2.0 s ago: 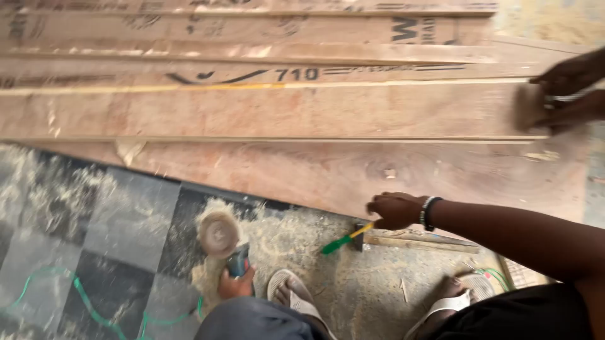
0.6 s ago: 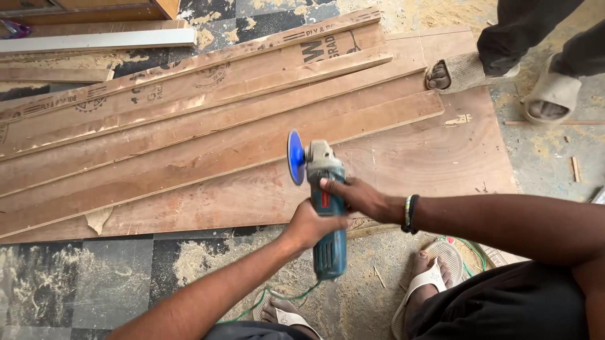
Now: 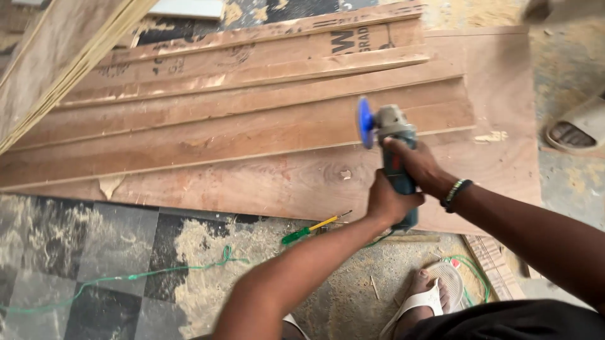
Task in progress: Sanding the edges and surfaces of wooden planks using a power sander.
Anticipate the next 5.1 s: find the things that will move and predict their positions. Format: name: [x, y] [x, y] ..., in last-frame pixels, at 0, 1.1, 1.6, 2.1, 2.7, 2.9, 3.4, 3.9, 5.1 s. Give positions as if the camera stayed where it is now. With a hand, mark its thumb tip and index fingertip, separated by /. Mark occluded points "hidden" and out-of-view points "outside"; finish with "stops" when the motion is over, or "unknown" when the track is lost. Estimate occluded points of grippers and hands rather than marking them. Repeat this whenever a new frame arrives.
teal angle grinder with blue sanding disc: [397, 156] [457, 161] [455, 159] [441, 146] [418, 142] [402, 140] [417, 147] [433, 144] [422, 140]
left hand: [424, 198]/[395, 177] [469, 203]/[446, 177] [469, 197]/[449, 173] [466, 189]/[463, 174] [439, 179]/[440, 169] [424, 173]/[426, 162] [437, 184]/[438, 173] [452, 183]/[454, 174] [447, 175]/[446, 165]
right hand: [389, 142]/[392, 149] [462, 146]/[463, 163] [459, 138]/[456, 152] [421, 144]/[449, 146] [398, 140]/[430, 144] [383, 142]/[414, 144] [398, 144]/[430, 149] [413, 140]/[444, 148] [403, 139]/[436, 143]

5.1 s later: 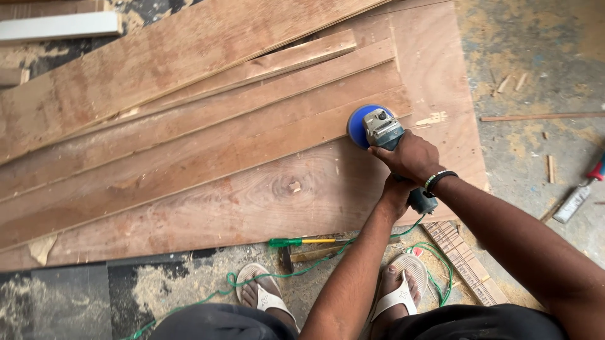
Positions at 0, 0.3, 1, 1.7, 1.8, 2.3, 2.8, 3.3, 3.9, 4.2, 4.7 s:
teal angle grinder with blue sanding disc: [390, 146] [373, 146] [365, 151] [363, 148] [364, 147] [359, 155] [384, 135] [409, 121] [369, 140] [400, 123] [428, 95]
left hand: [426, 180]/[421, 166] [410, 177]/[404, 164] [403, 181]/[399, 168] [400, 178]/[397, 166] [402, 177]/[398, 166] [401, 177]/[394, 160] [418, 166]/[414, 153] [440, 172]/[430, 169] [423, 173]/[414, 168] [432, 182]/[420, 177] [456, 159]/[421, 149]
right hand: [371, 152]/[405, 146] [352, 154]/[384, 147] [346, 161]/[379, 151] [346, 159]/[377, 148] [347, 157]/[380, 147] [344, 165]/[374, 144] [364, 142]/[398, 132] [388, 126]/[418, 132] [354, 151]/[384, 137] [379, 127]/[406, 136] [408, 98]/[430, 99]

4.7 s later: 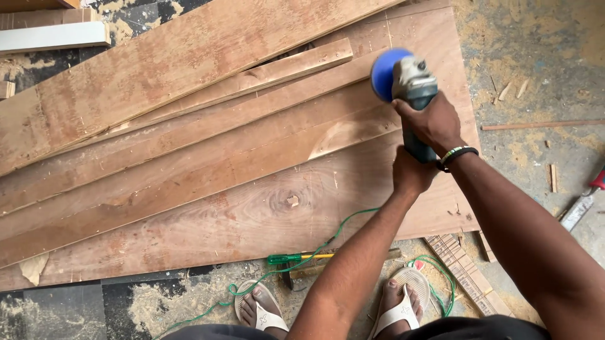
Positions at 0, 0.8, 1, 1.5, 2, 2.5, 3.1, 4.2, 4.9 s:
teal angle grinder with blue sanding disc: [416, 98] [390, 79] [372, 91] [392, 85] [290, 122] [265, 139] [296, 124] [272, 162] [323, 132]
left hand: [447, 163]/[412, 154] [429, 133]/[411, 132] [421, 134]/[414, 137] [426, 137]/[418, 135] [346, 147]/[348, 147] [314, 163]/[317, 164] [345, 148]/[342, 158] [321, 181]/[319, 190] [369, 164]/[361, 176]
right hand: [395, 104]/[418, 103] [370, 85]/[404, 71] [357, 104]/[391, 82] [374, 92]/[413, 78] [278, 141]/[303, 109] [250, 156]/[275, 128] [281, 139]/[308, 116] [258, 176]/[283, 153] [306, 144]/[338, 128]

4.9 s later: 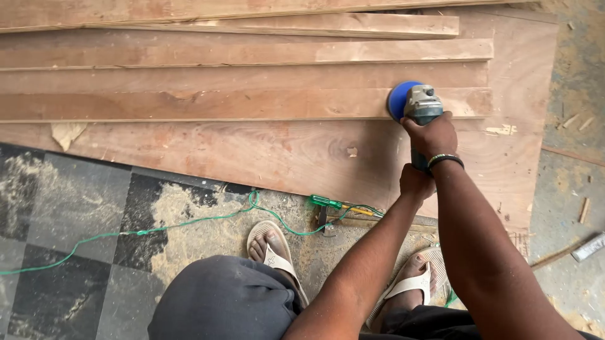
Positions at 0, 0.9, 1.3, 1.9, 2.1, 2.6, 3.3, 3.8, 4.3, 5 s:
teal angle grinder with blue sanding disc: [422, 116] [332, 108] [293, 107] [212, 103] [215, 110] [368, 136] [316, 97] [231, 69] [229, 76] [210, 86]
left hand: [447, 171]/[428, 177] [362, 144]/[369, 136] [335, 146]/[342, 139] [283, 129]/[290, 119] [293, 131]/[300, 122] [366, 161]/[374, 159] [179, 190]/[129, 199] [180, 181]/[123, 190] [184, 183]/[127, 192] [165, 148]/[162, 158]
right hand: [402, 121]/[441, 121] [317, 121]/[346, 100] [273, 117]/[298, 96] [196, 109]/[214, 87] [194, 116]/[209, 92] [349, 135]/[383, 138] [292, 89]/[330, 82] [215, 79]/[245, 62] [215, 85]/[243, 68] [195, 97]/[223, 75]

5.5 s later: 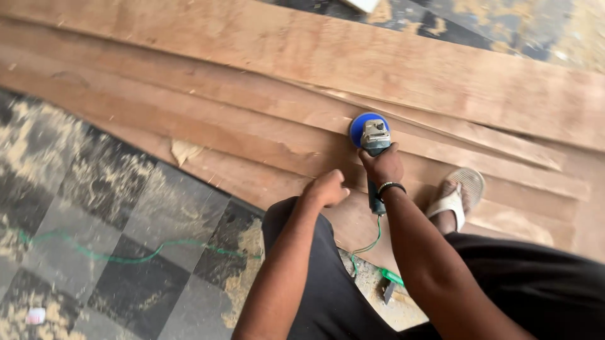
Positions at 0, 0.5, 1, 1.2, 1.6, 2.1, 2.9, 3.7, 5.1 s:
teal angle grinder with blue sanding disc: [375, 151] [361, 156] [312, 170] [311, 170] [306, 177] [297, 183] [295, 167] [306, 172] [248, 146]
left hand: [347, 192]/[339, 178] [360, 207]/[357, 194] [373, 168]/[364, 161] [388, 172]/[376, 164] [385, 173]/[376, 159] [367, 179]/[351, 169] [352, 187]/[338, 176] [388, 191]/[372, 173] [287, 158]/[289, 155]
right hand: [359, 151]/[388, 149] [345, 161]/[374, 155] [305, 180]/[323, 163] [303, 183]/[324, 161] [301, 191]/[317, 169] [294, 199]/[309, 178] [289, 181]/[308, 161] [298, 182]/[323, 159] [237, 160]/[248, 130]

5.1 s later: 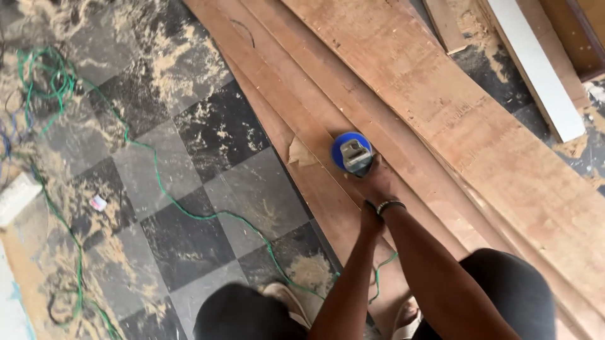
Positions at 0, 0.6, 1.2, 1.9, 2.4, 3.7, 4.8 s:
teal angle grinder with blue sanding disc: [359, 165] [379, 169] [404, 171] [384, 168] [405, 168] [429, 190] [440, 204]
left hand: [382, 198]/[385, 195] [385, 200]/[396, 194] [421, 221]/[413, 213] [396, 202]/[402, 199] [399, 203]/[408, 199] [423, 236]/[420, 231] [431, 247]/[426, 243]
right hand: [346, 178]/[374, 156] [364, 179]/[393, 169] [389, 178]/[420, 177] [371, 180]/[400, 174] [388, 176]/[419, 175] [412, 194]/[444, 202] [425, 209]/[460, 219]

